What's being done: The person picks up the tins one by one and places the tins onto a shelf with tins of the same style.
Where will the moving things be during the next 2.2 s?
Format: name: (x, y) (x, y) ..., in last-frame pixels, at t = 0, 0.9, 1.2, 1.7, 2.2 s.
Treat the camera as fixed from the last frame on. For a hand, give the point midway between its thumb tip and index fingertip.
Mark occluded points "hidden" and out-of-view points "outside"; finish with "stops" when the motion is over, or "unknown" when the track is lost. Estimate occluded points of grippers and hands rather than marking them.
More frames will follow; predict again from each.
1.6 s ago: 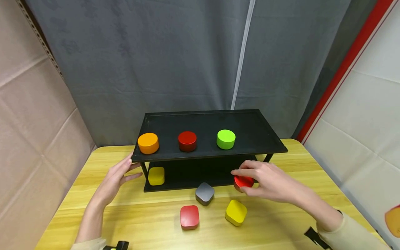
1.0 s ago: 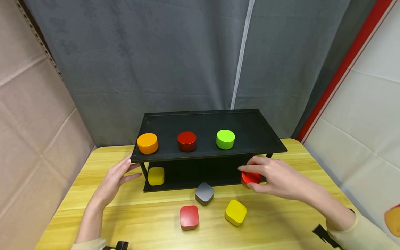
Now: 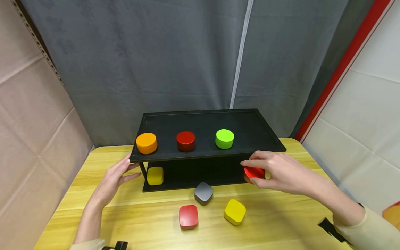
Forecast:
red round tin: (254, 174) (260, 168) (263, 165) (266, 160) (268, 152)
right hand: (249, 175) (255, 169) (257, 166) (261, 161) (263, 152)

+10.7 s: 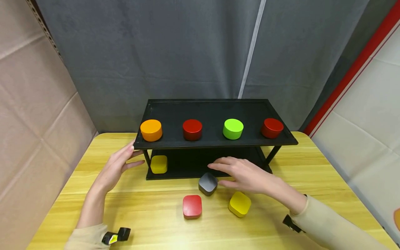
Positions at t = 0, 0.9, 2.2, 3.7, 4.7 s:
gray square tin: (208, 184) (208, 184) (207, 185) (199, 174) (196, 164)
right hand: (213, 178) (207, 184) (205, 187) (197, 176) (192, 165)

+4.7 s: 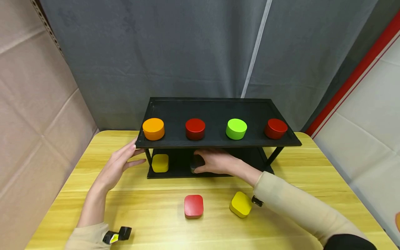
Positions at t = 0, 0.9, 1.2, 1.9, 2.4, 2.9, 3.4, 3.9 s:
right hand: (194, 165) (190, 164) (189, 164) (188, 162) (195, 161) (203, 163) (211, 165) (219, 169)

